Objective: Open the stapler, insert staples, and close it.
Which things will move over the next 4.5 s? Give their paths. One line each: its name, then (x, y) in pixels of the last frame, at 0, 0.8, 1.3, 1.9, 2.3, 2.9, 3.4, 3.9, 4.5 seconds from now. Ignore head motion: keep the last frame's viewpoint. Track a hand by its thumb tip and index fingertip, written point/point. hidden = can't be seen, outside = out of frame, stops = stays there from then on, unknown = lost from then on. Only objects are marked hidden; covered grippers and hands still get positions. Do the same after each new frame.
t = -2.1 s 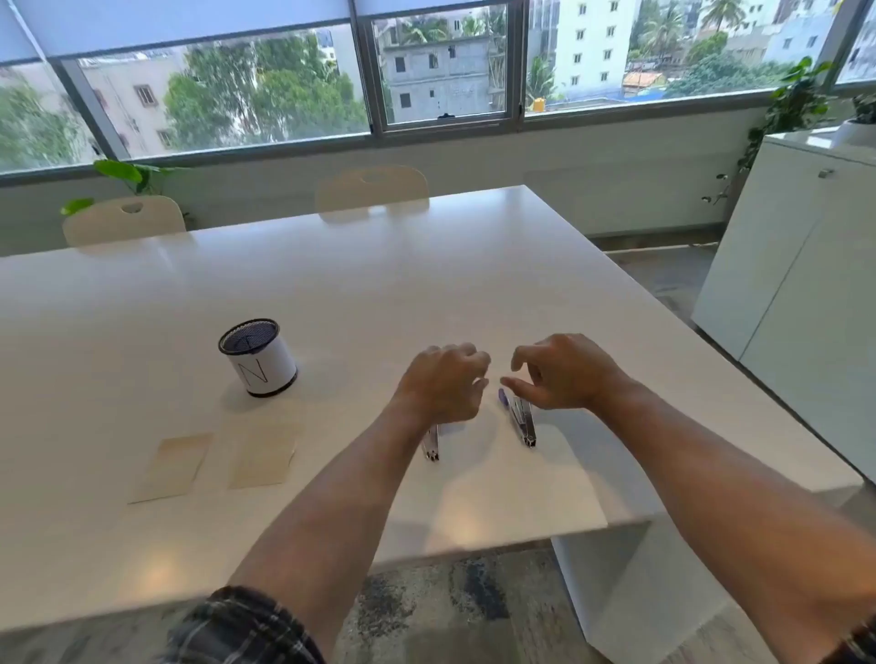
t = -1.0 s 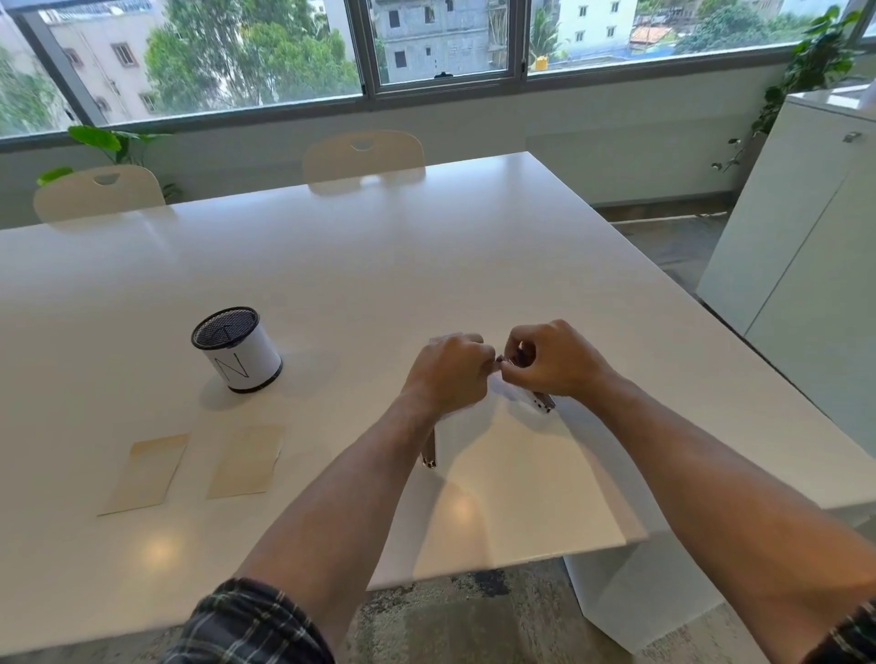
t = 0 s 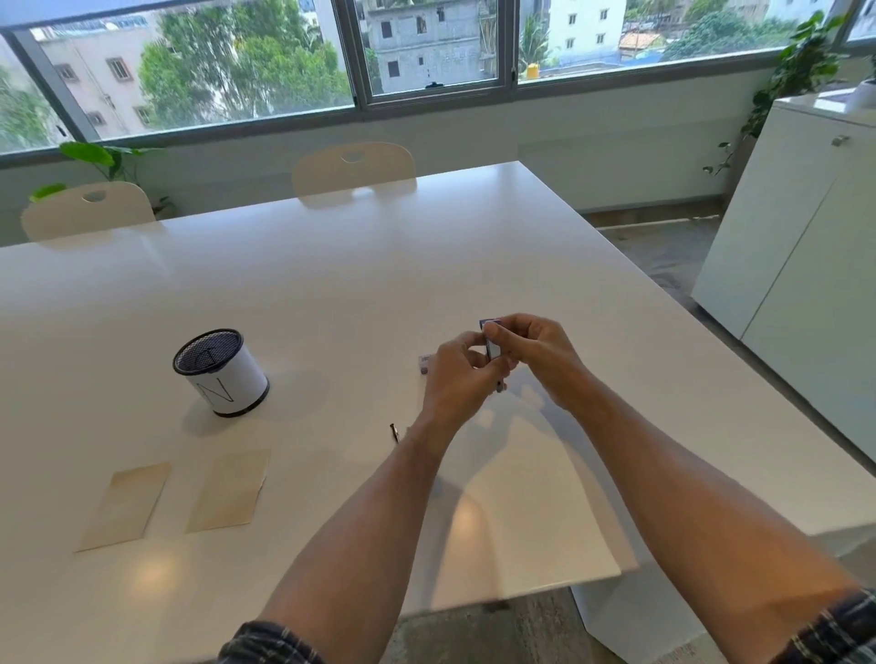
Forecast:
blue and silver stapler: (493, 348) (479, 346) (483, 346) (462, 331) (483, 341) (468, 349) (462, 349) (446, 376) (453, 377)
left hand: (516, 356)/(503, 342) (477, 334)/(481, 342) (435, 330)/(449, 335) (442, 342)/(433, 327) (456, 353)/(492, 332) (469, 359)/(481, 332) (441, 337)/(435, 333) (430, 384)/(440, 382) (436, 396)/(448, 381)
right hand: (487, 325)/(485, 331) (470, 320)/(466, 319) (521, 295)/(503, 307) (521, 338)/(497, 325) (507, 341)/(484, 327) (492, 332)/(478, 327) (487, 331)/(476, 324) (456, 339)/(446, 332) (459, 349)/(477, 346)

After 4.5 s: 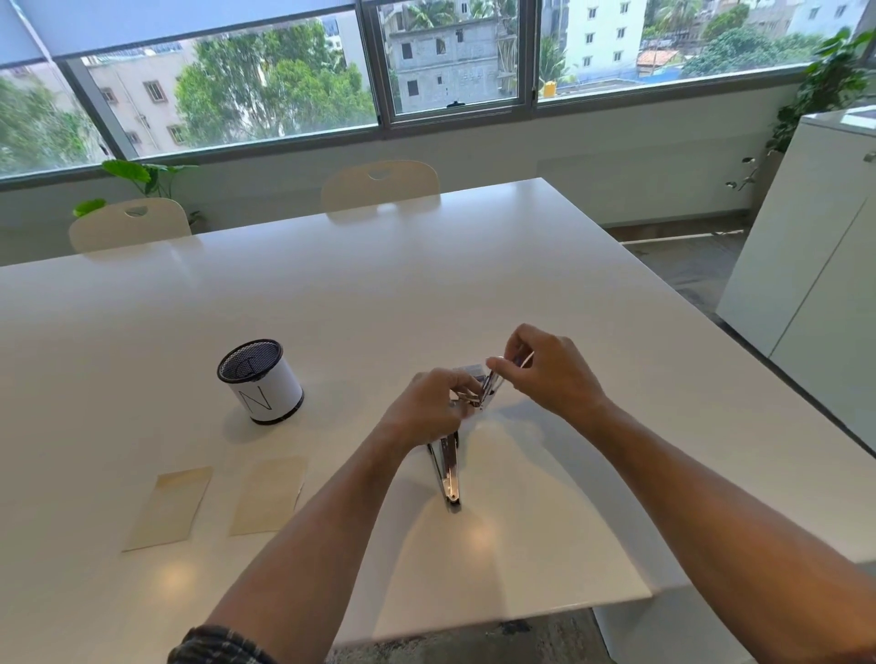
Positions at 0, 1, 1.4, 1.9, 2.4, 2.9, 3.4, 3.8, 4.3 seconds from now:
blue and silver stapler: (486, 390) (486, 377) (482, 375) (463, 381) (468, 399) (473, 390) (477, 394) (489, 386) (476, 390)
left hand: (468, 408)/(480, 395) (451, 386)/(478, 365) (469, 398)/(471, 387) (464, 399)/(437, 398) (460, 408)/(458, 397) (453, 398)/(463, 380) (451, 400)/(464, 397) (470, 401)/(471, 397) (460, 395)/(462, 383)
right hand: (492, 363)/(511, 360) (516, 384)/(511, 374) (505, 383)/(507, 377) (496, 393)/(505, 384) (504, 403)/(504, 399) (509, 378)/(508, 384) (495, 422)/(500, 393) (512, 402)/(506, 392) (506, 401)/(503, 383)

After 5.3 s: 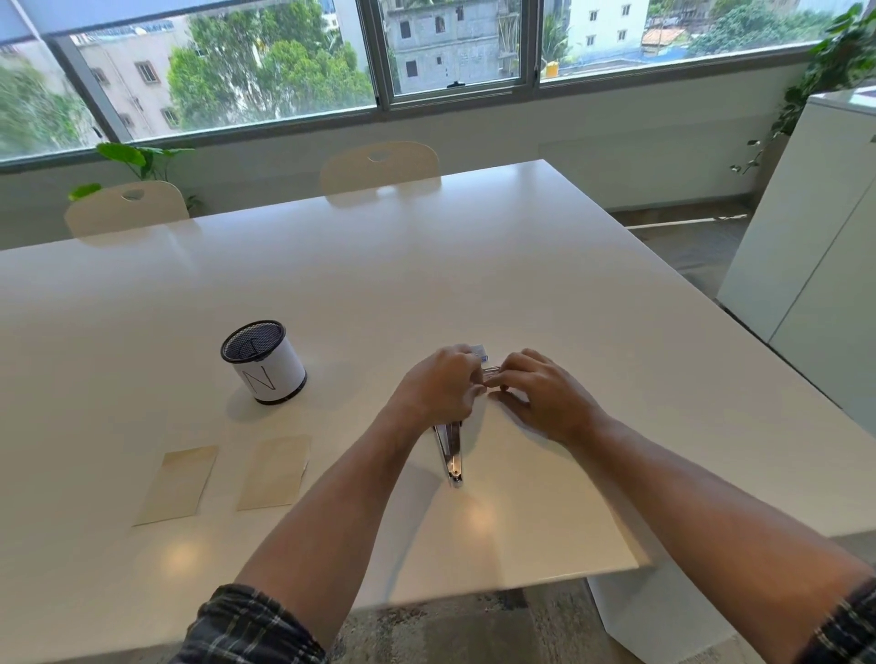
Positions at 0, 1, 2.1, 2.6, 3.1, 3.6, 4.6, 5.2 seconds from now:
left hand: (483, 386)/(479, 385) (288, 317)/(297, 324) (242, 338)/(247, 333) (310, 323)/(331, 307) (424, 336)/(440, 328) (466, 364)/(467, 347) (453, 369)/(457, 353) (451, 371)/(456, 352)
right hand: (493, 395)/(486, 384) (302, 316)/(297, 312) (271, 334)/(255, 337) (331, 323)/(331, 320) (443, 337)/(441, 334) (490, 355)/(493, 342) (495, 363)/(494, 348) (492, 353)/(492, 353)

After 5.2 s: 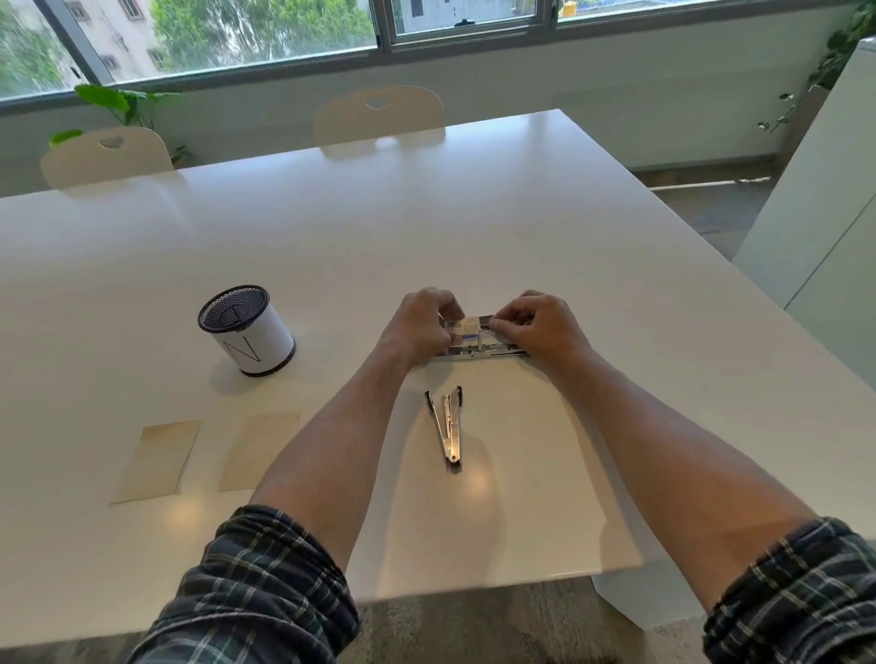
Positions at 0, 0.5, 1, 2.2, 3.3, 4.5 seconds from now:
left hand: (451, 344)/(457, 324) (453, 343)/(460, 325) (452, 341)/(461, 325) (457, 340)/(463, 323) (472, 356)/(473, 340) (464, 348)/(469, 323)

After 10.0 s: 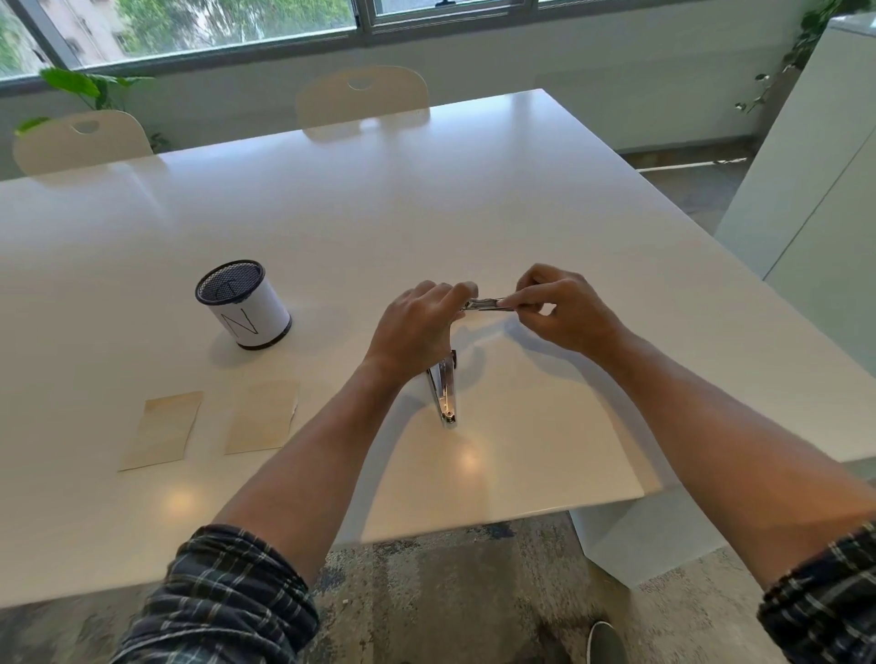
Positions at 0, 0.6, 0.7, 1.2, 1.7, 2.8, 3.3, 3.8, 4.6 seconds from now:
right hand: (524, 308)/(502, 304) (528, 301)/(508, 301) (529, 297)/(512, 299) (517, 273)/(515, 269) (479, 301)/(476, 293) (477, 301)/(475, 293) (477, 309)/(476, 300) (484, 316)/(481, 308) (513, 311)/(507, 294)

